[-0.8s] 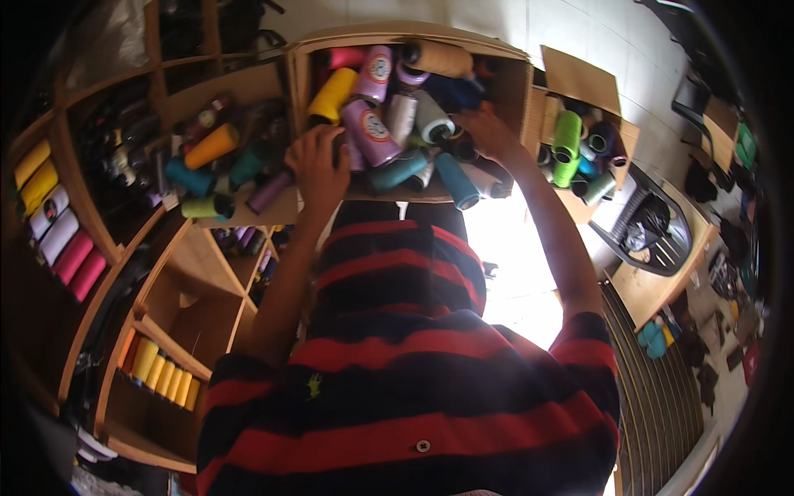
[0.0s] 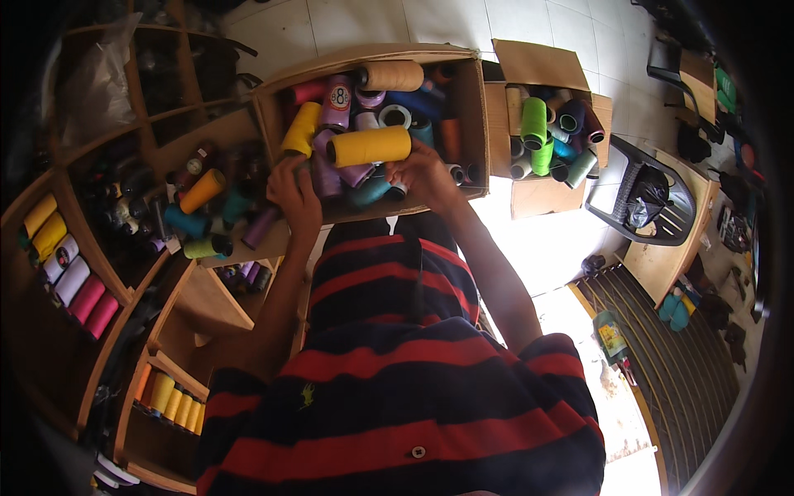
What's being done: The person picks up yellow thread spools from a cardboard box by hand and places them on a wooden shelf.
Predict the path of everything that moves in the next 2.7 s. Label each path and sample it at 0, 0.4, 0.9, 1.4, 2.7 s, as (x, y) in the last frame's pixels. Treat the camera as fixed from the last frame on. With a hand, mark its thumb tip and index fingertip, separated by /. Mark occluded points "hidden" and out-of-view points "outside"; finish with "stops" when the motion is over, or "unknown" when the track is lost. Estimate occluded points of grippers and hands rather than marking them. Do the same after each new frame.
golden yellow thread spool: (370, 146) (330, 180) (337, 226) (282, 322) (237, 398)
left hand: (309, 172)/(301, 158) (308, 165)/(316, 156) (316, 231)/(314, 209) (276, 333)/(265, 321) (250, 394)/(246, 407)
right hand: (400, 162)/(388, 143) (391, 199)/(371, 192) (405, 191)/(395, 189) (304, 328)/(275, 305) (161, 358)/(143, 359)

